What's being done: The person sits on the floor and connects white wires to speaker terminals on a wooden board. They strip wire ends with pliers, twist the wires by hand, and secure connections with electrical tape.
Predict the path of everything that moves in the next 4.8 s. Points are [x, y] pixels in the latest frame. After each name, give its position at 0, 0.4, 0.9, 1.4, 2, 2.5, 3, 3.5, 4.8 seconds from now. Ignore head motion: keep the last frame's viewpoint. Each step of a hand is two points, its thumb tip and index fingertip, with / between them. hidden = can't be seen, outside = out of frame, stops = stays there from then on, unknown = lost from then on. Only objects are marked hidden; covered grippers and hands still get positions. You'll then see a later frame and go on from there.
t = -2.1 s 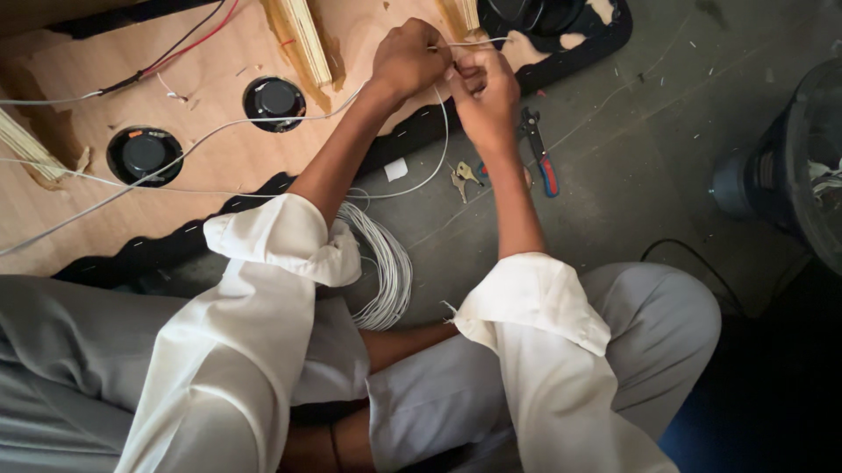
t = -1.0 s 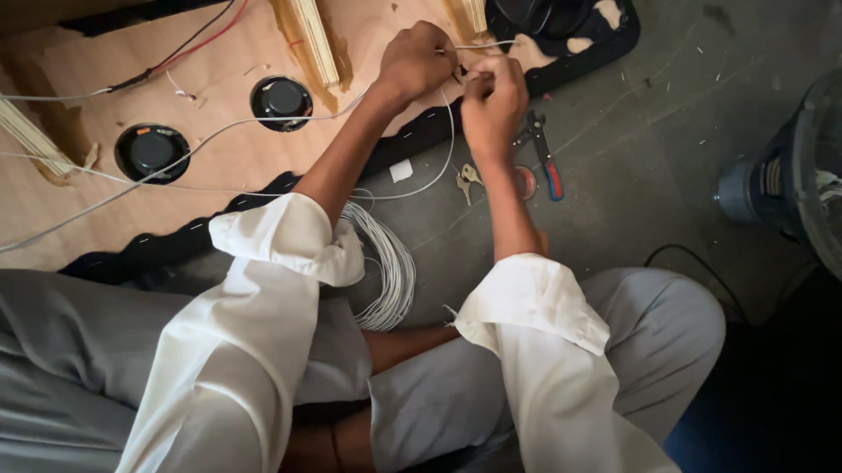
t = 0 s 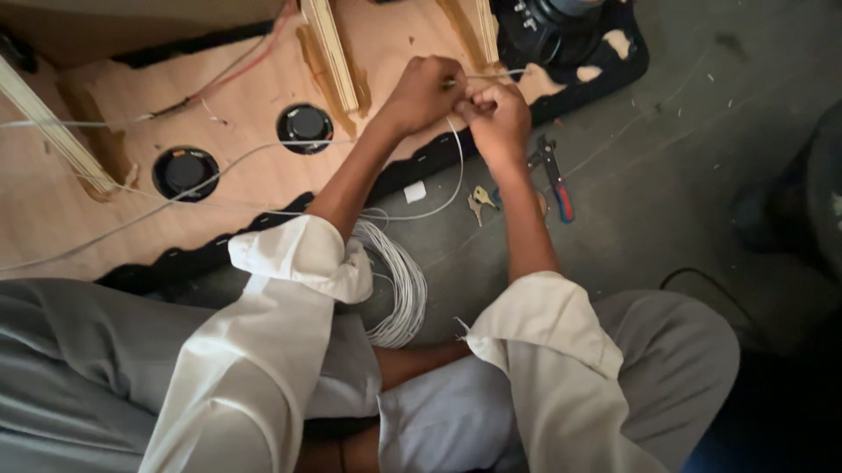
wire stripper pliers with red and blue handles: [550, 167] [550, 167] [550, 167] [550, 167] [550, 167] [559, 160] [575, 147] [437, 150] [432, 167]
loose length of white wire: [459, 184] [456, 187] [459, 188] [458, 191] [459, 193] [468, 205] [73, 275] [152, 198] outside
white speaker lead wire: [345, 142] [342, 137] [343, 137] [342, 137] [345, 130] [346, 135] [394, 149] stops
roll of black electrical tape: [539, 204] [539, 204] [539, 204] [539, 204] [539, 204] [534, 210] [527, 216] [436, 264] [436, 264]
left hand: [459, 83]/[457, 85] [462, 94]/[459, 87] [479, 68]/[455, 90] [462, 90]/[461, 87] [471, 98]/[468, 88] [479, 112]/[458, 95] [243, 149]/[262, 134] [348, 141]/[370, 130] [196, 102]/[192, 99]
right hand: [460, 104]/[473, 101] [476, 96]/[479, 93] [468, 97]/[478, 92] [475, 98]/[480, 99] [533, 124]/[567, 119] [555, 139]/[576, 156] [547, 127]/[546, 132] [420, 146]/[425, 124] [411, 151]/[413, 129]

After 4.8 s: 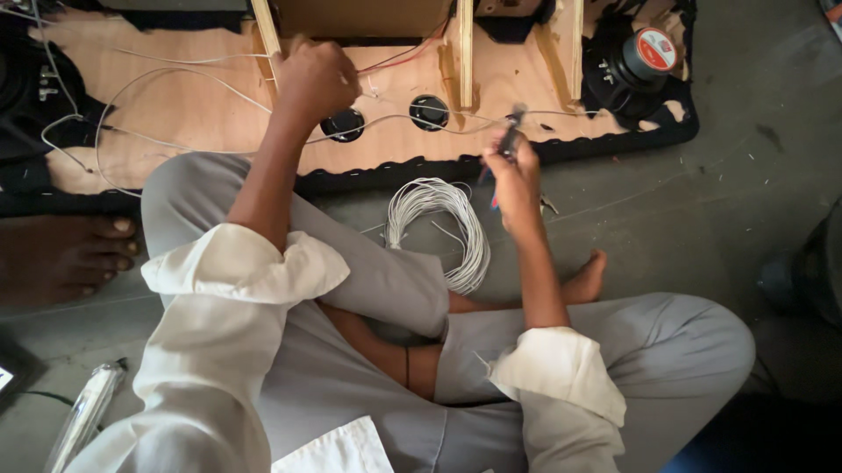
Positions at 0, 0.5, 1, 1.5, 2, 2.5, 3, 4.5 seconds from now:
wire stripper pliers with red and blue handles: [507, 145] [482, 121] [514, 146] [508, 151] [505, 157] [505, 160] [508, 159] [469, 149]
loose length of white wire: [217, 81] [315, 137] [321, 144] [327, 152] [334, 156] [336, 159] [337, 158] [336, 146]
left hand: [352, 84]/[350, 82] [462, 111]/[467, 111] [467, 136]/[474, 128] [468, 144]/[472, 146] [464, 148]/[470, 149] [465, 151]/[467, 151] [464, 152]/[469, 152] [447, 167]/[451, 175]
right hand: [489, 147]/[494, 132] [459, 122]/[458, 127] [518, 173]/[522, 126] [520, 186]/[521, 143] [518, 188]/[520, 150] [525, 192]/[523, 156] [525, 192]/[526, 159] [461, 164]/[466, 167]

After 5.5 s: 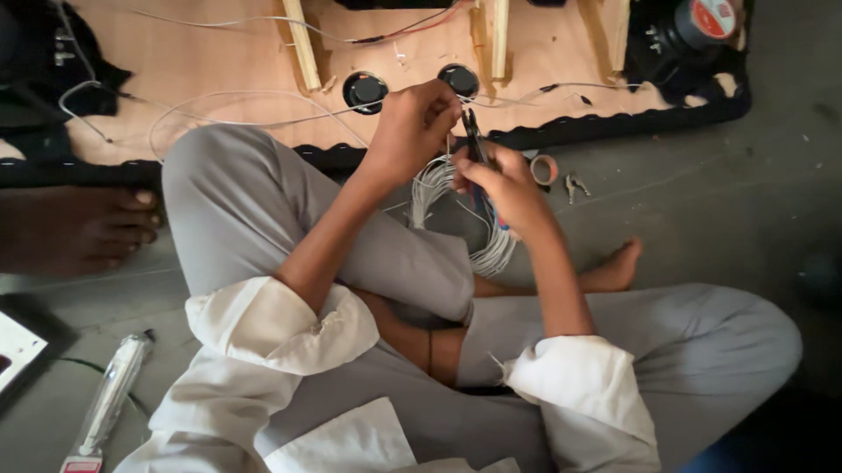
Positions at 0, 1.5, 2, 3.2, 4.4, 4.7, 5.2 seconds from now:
wire stripper pliers with red and blue handles: [478, 152] [487, 142] [492, 152] [485, 154] [482, 182] [520, 149] [441, 51]
loose length of white wire: [345, 124] [339, 117] [342, 127] [338, 117] [347, 111] [415, 165] [408, 165]
red and black wire pair with white extension: [368, 39] [368, 39] [368, 39] [368, 39] [368, 39] [376, 30] [369, 9]
left hand: [453, 112]/[450, 110] [459, 93]/[459, 100] [456, 118]/[457, 84] [458, 116]/[459, 122] [454, 114]/[454, 124] [381, 41]/[384, 36] [398, 31]/[395, 33]
right hand: [463, 166]/[457, 165] [466, 154]/[469, 158] [482, 174]/[476, 173] [478, 162]/[493, 165] [462, 171]/[460, 184] [503, 165]/[514, 161] [449, 71]/[456, 47]

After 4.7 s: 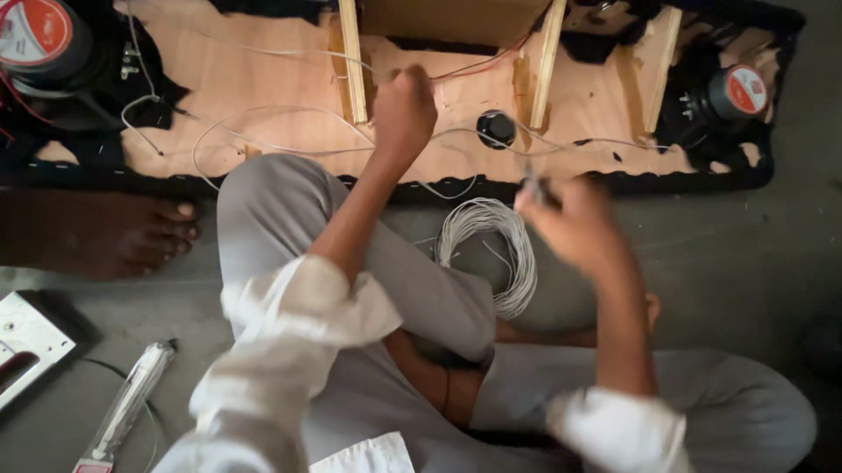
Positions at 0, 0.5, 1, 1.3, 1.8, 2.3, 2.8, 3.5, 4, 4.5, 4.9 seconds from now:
wire stripper pliers with red and blue handles: [542, 193] [476, 100] [469, 98] [469, 97] [527, 58] [477, 93] [470, 94] outside [469, 107] stops
red and black wire pair with white extension: [428, 78] [423, 59] [424, 59] [425, 56] [430, 64] [425, 55] stops
left hand: [424, 87]/[427, 83] [438, 79]/[435, 81] [435, 80]/[439, 79] [439, 74]/[438, 74] [440, 76]/[441, 77] [435, 74]/[433, 74] [436, 76]/[433, 74] [438, 76]/[436, 78] [436, 79]/[438, 79] [440, 82]/[439, 77] [440, 84]/[439, 78]
right hand: [526, 206]/[536, 204] [481, 119]/[490, 98] [467, 114]/[484, 97] [474, 112]/[485, 101] [517, 47]/[534, 41] [490, 112]/[490, 92] [479, 109]/[487, 93] [543, 34]/[556, 30] [465, 130]/[486, 109] [469, 125]/[484, 106] [470, 121]/[484, 106]

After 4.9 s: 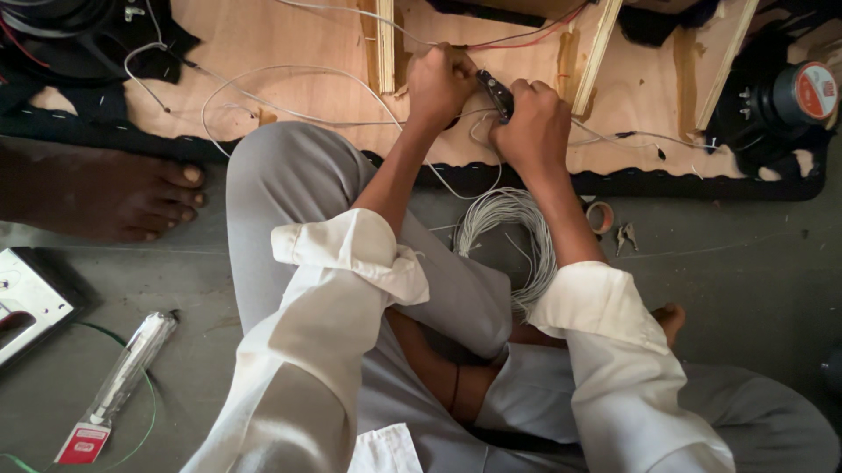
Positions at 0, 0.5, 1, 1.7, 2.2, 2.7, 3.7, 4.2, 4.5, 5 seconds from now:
loose length of white wire: [467, 197] [467, 197] [467, 197] [467, 197] [467, 197] [479, 203] [471, 163] stops
red and black wire pair with white extension: [458, 47] [471, 47] [472, 55] [474, 53] [507, 48] [469, 54] [467, 50] stops
left hand: [471, 77]/[471, 71] [477, 67]/[475, 68] [473, 71]/[474, 70] [486, 68]/[479, 62] [493, 98]/[481, 79] [496, 111]/[485, 103] [472, 57]/[463, 53] [469, 64]/[474, 65] stops
right hand: [500, 117]/[516, 103] [508, 89]/[520, 77] [496, 68]/[500, 53] [467, 48]/[458, 26] [488, 57]/[475, 29] [515, 112]/[516, 102] [498, 67]/[498, 64] stops

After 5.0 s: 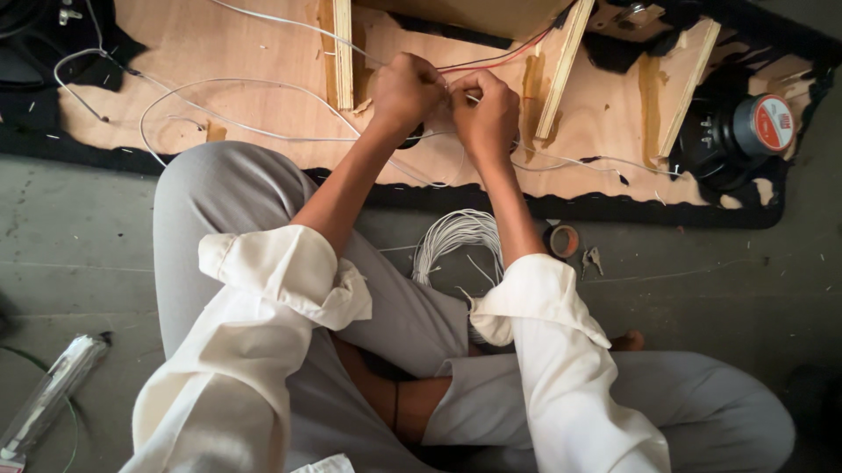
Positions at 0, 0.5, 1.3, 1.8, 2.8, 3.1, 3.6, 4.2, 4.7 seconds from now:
loose length of white wire: [434, 185] [425, 189] [415, 191] [407, 193] [405, 198] [413, 195] [412, 196] [414, 189] [408, 193]
right hand: [456, 86]/[457, 87] [456, 88]/[456, 84] [459, 94]/[460, 77] [460, 86]/[471, 56] [447, 102]/[475, 64] [466, 93]/[487, 63] [462, 92]/[460, 53] [470, 92]/[493, 60] [459, 79]/[477, 41]

